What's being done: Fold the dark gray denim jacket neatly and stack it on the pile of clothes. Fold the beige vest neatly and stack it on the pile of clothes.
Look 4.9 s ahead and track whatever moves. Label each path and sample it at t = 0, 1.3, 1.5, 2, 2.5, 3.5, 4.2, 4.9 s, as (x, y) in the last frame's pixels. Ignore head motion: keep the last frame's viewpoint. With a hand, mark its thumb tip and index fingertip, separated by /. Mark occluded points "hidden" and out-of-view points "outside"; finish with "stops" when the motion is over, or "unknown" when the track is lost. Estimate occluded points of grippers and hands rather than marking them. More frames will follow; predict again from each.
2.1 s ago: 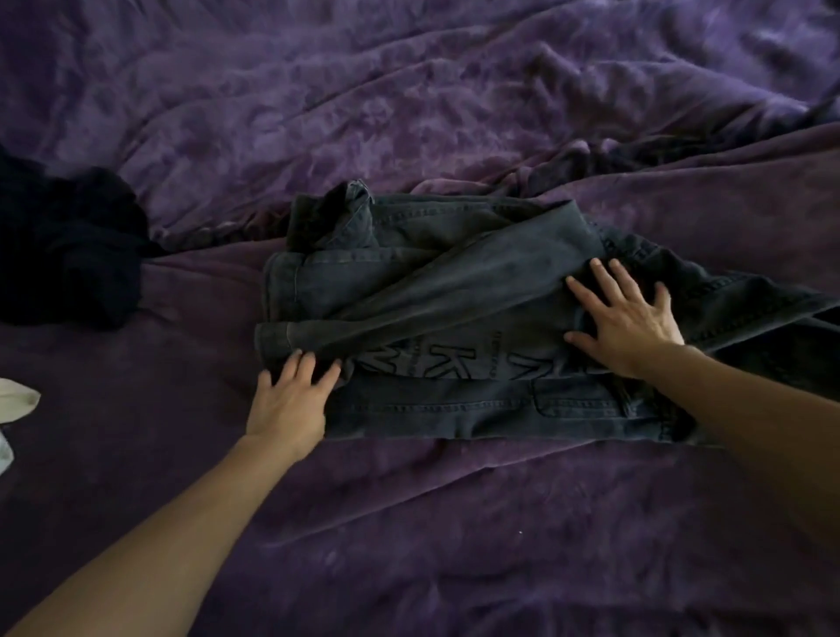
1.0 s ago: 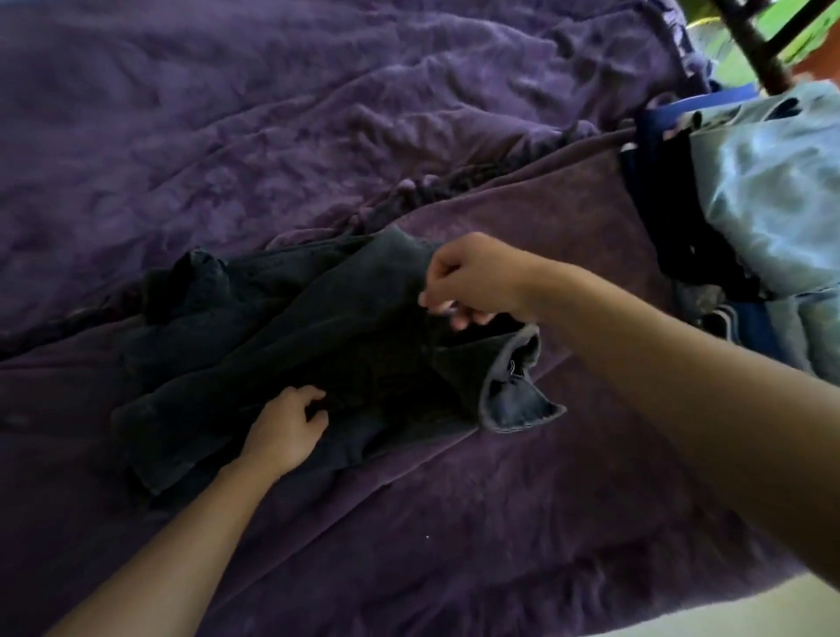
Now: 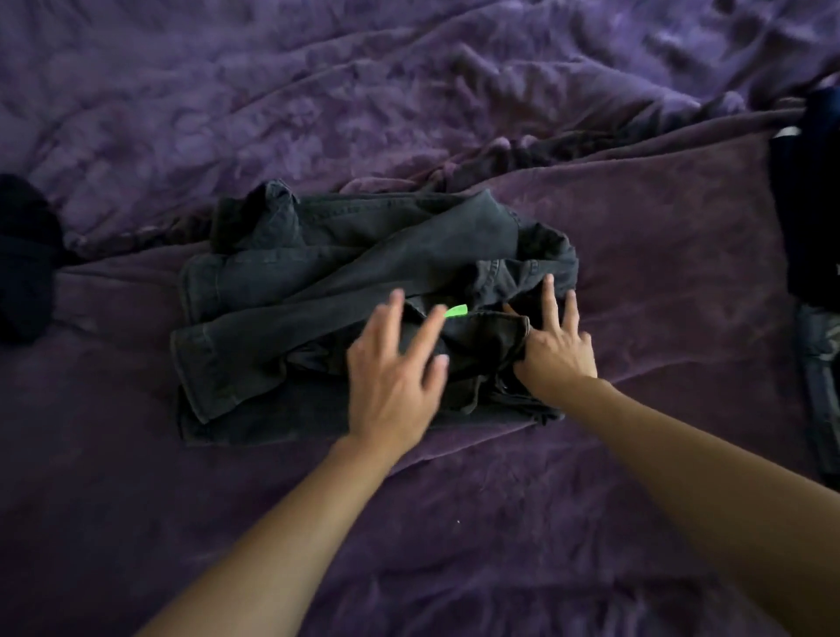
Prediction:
dark gray denim jacket: (381, 315) (235, 336) (269, 328) (273, 320) (418, 435) outside outside hidden
left hand: (437, 358)/(435, 310) (111, 395)/(122, 368) (246, 333)/(228, 291) (232, 314)/(176, 276) (350, 393)/(278, 331) outside outside outside
right hand: (516, 351)/(507, 303) (240, 331)/(222, 295) (304, 299)/(316, 247) (299, 305)/(339, 257) (453, 385)/(516, 320) outside outside outside

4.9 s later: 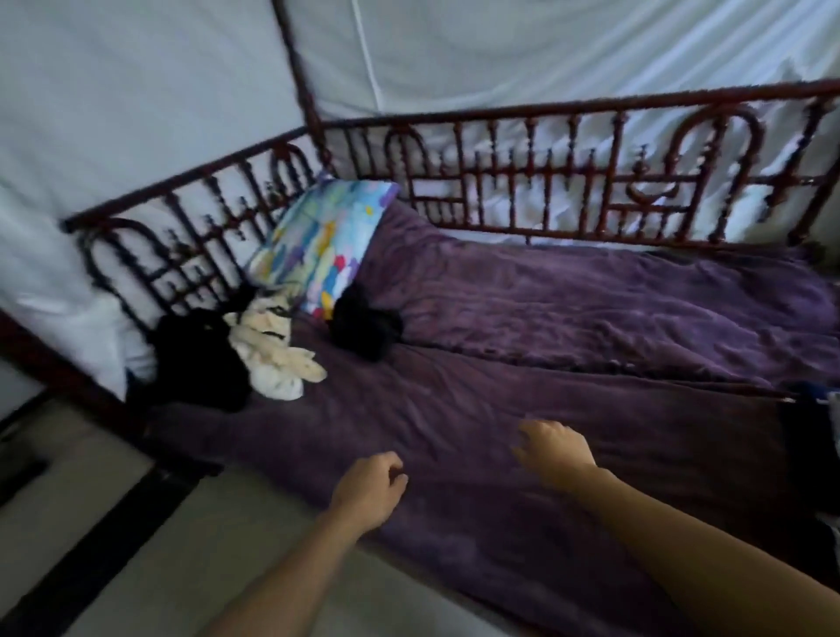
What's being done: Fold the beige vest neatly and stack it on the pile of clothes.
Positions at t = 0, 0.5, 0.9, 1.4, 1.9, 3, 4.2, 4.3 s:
beige vest with dark trim: (278, 347) (278, 347) (278, 347) (278, 347) (278, 347) (194, 249) (85, 186) (79, 179)
left hand: (406, 473)/(403, 467) (198, 451)/(199, 449) (145, 401)/(149, 403) (129, 353)/(134, 354) (181, 325)/(187, 328) (181, 227)/(187, 219) (51, 116)/(53, 117) (38, 103)/(43, 102)
right hand: (511, 442)/(514, 432) (309, 399)/(316, 391) (245, 374)/(257, 374) (226, 340)/(235, 337) (261, 312)/(269, 316) (192, 180)/(182, 172) (118, 85)/(107, 85) (117, 81)/(109, 86)

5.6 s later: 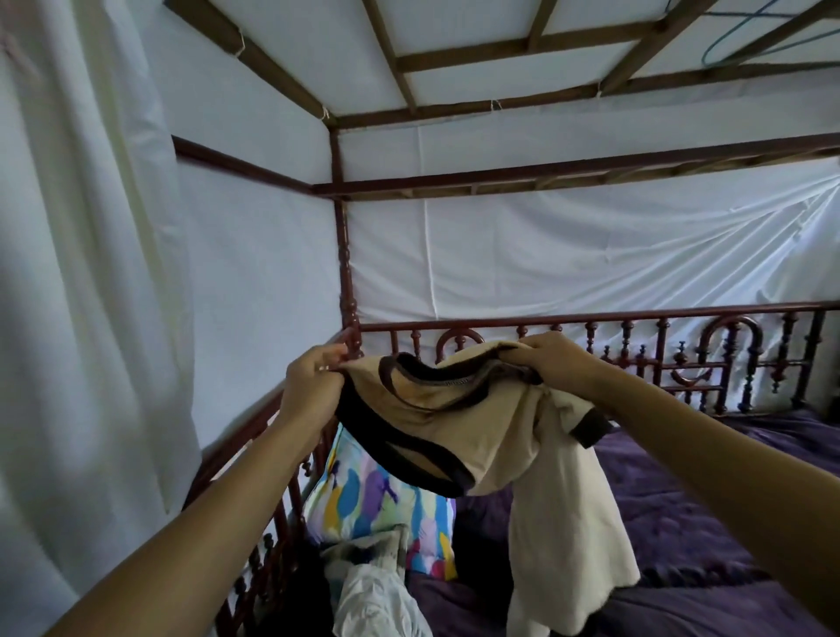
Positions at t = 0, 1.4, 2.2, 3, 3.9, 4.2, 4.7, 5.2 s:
beige vest with dark trim: (518, 453) (467, 532) outside outside outside outside outside outside
left hand: (335, 379)/(350, 349) (434, 426)/(420, 399) (575, 451)/(580, 448) outside outside (674, 625)/(667, 626) (644, 583)/(645, 585) (661, 591)/(641, 582)
right hand: (498, 353)/(506, 370) (597, 403)/(648, 427) outside outside outside (834, 608)/outside (807, 591)/(823, 609) (839, 615)/(836, 599)

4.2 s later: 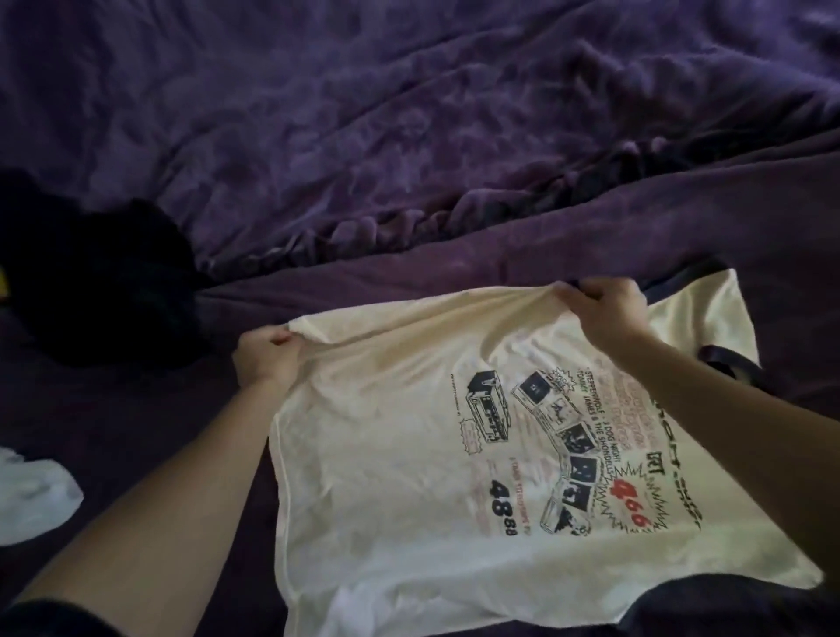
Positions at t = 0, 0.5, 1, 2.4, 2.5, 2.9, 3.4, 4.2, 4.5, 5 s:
beige vest with dark trim: (499, 453) (482, 431) (494, 443) (478, 490) (481, 454) (481, 359) (482, 355) (483, 360) (415, 363) (412, 354)
left hand: (298, 336)/(294, 335) (284, 272)/(280, 278) (274, 302)/(250, 289) (254, 561)/(252, 571) (239, 466)/(245, 466) (288, 296)/(277, 274) (500, 382)/(509, 356) (424, 388)/(426, 362) (376, 413)/(373, 385) (450, 420)/(461, 382)
right hand: (561, 286)/(582, 317) (556, 243)/(561, 269) (570, 288)/(587, 259) (638, 517)/(644, 549) (631, 402)/(635, 422) (576, 266)/(586, 264) (707, 391)/(714, 394) (692, 324)/(684, 309) (460, 345)/(477, 312) (535, 348)/(553, 338)

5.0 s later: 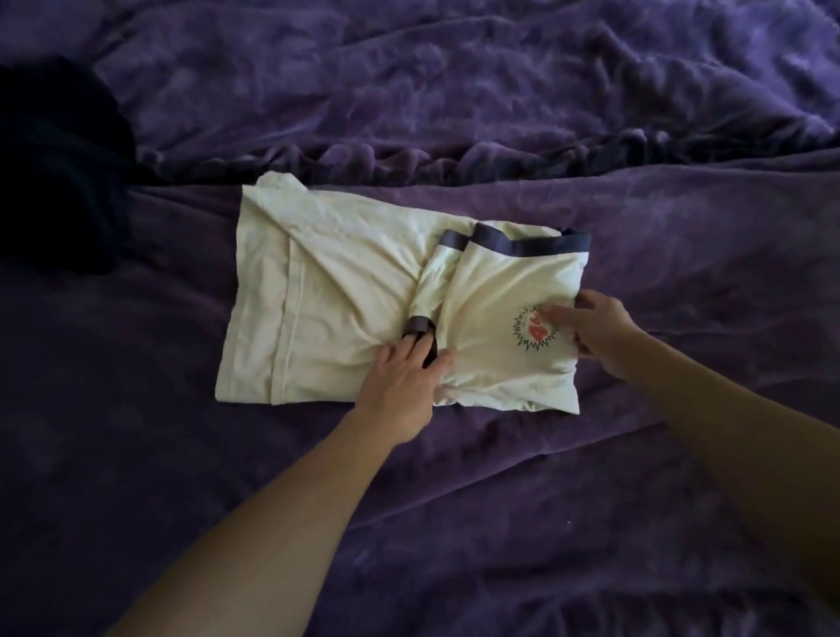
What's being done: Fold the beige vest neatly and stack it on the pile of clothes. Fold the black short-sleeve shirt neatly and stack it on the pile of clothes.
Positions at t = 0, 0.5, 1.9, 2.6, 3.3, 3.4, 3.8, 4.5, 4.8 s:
beige vest with dark trim: (400, 302) (302, 294) (567, 512) outside outside outside outside hidden hidden
left hand: (434, 380)/(449, 340) (223, 402)/(235, 379) (493, 458)/(510, 404) outside outside outside outside unknown
right hand: (536, 309)/(549, 305) (305, 258)/(329, 224) (627, 480)/(670, 409) outside outside outside outside unknown

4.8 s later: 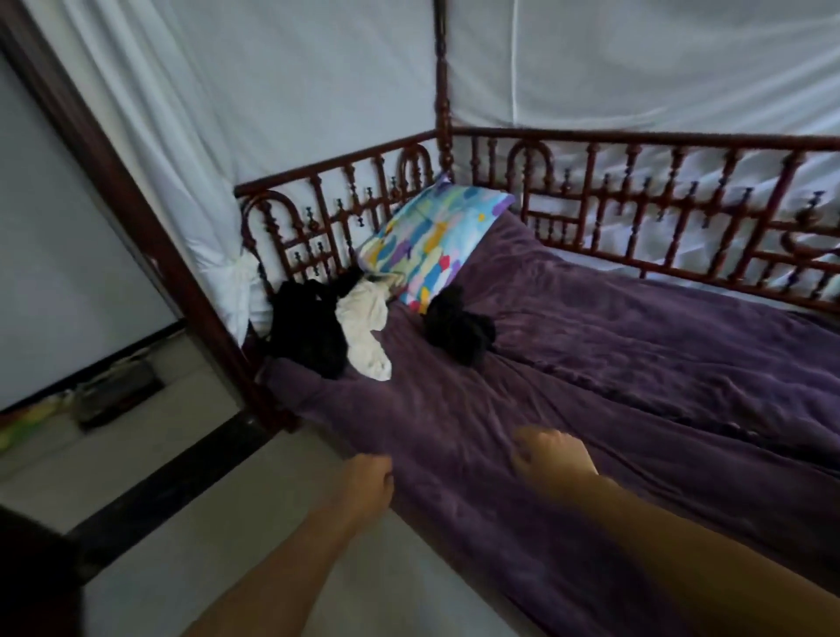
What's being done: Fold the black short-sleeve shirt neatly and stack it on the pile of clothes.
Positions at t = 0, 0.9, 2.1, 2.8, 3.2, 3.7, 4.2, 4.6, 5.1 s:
black short-sleeve shirt: (458, 328) (458, 328) (432, 334) (426, 355) (418, 356) (415, 364) (425, 323) (408, 275) (374, 256)
left hand: (384, 475)/(382, 481) (357, 337)/(354, 343) (406, 338)/(426, 323) (411, 349)/(421, 347) (427, 373)/(435, 379) (410, 389)/(414, 390) (397, 285)/(397, 285) (394, 275)/(416, 257) (373, 265)/(359, 252)
right hand: (512, 449)/(516, 443) (430, 346)/(435, 347) (401, 369)/(403, 368) (442, 374)/(446, 377) (432, 415)/(436, 404) (441, 401)/(450, 406) (465, 308)/(467, 313) (390, 218)/(390, 218) (354, 161)/(349, 153)

